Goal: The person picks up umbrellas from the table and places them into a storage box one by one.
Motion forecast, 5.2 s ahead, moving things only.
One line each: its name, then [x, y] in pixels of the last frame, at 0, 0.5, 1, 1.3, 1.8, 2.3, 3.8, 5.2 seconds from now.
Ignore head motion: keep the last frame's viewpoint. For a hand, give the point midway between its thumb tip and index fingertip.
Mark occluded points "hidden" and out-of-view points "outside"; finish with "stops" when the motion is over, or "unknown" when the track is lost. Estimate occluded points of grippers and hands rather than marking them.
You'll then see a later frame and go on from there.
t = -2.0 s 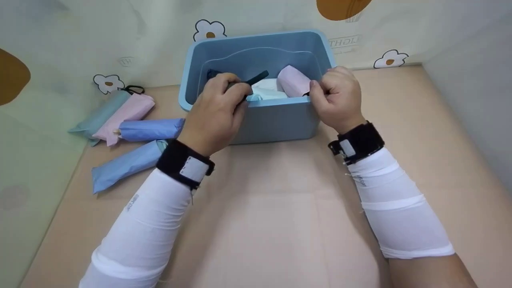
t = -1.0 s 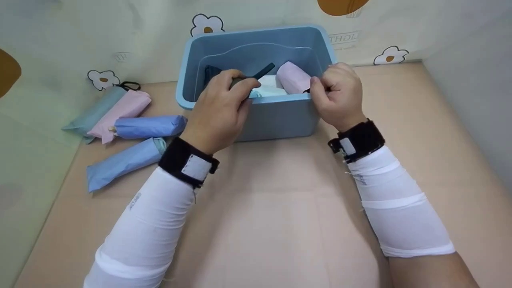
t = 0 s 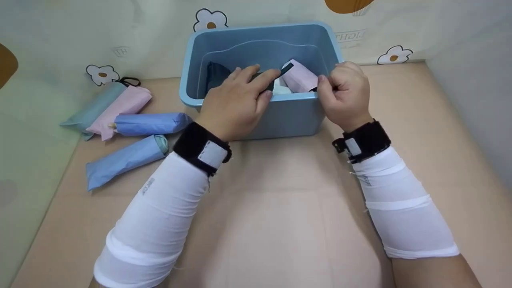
left hand: [271, 84] [276, 89] [271, 122] [267, 143] [253, 146] [242, 158] [222, 155] [224, 152]

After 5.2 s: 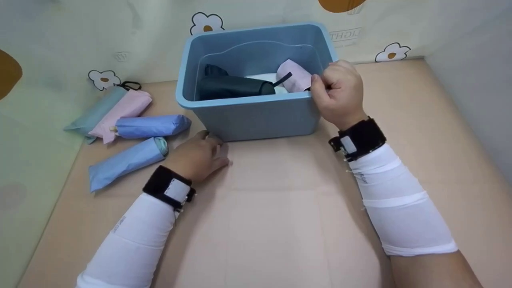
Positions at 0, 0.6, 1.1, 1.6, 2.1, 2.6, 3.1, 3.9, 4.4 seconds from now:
left hand: [222, 153] [222, 153] [222, 153] [230, 152] [228, 154] [224, 154] [224, 154] [217, 150] [177, 142]

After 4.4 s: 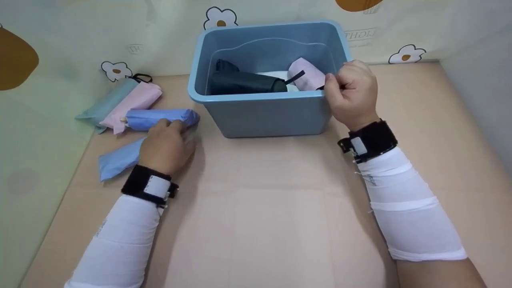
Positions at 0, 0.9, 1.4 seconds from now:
mint umbrella in light blue sleeve: [134, 155] [113, 124] [187, 62]
left hand: [186, 135] [129, 122] [197, 73]

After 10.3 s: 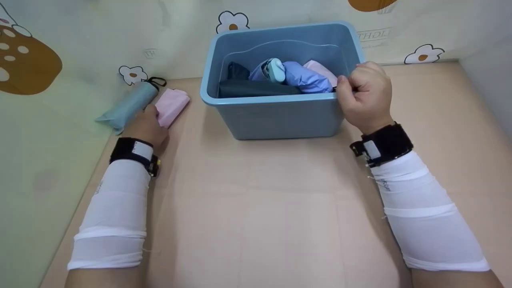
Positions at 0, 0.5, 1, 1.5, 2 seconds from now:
pink folded umbrella: [166, 110] [170, 113] [175, 110] [180, 83] [202, 60]
left hand: [156, 122] [161, 126] [164, 117] [170, 92] [190, 71]

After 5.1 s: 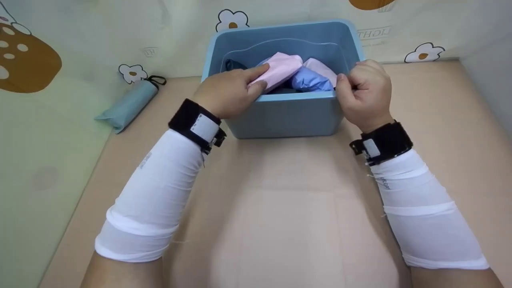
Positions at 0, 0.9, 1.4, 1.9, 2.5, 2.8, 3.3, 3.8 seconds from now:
left hand: [265, 76] [223, 85] [175, 82] [110, 103] [119, 121] [121, 121] [121, 117] [131, 117]

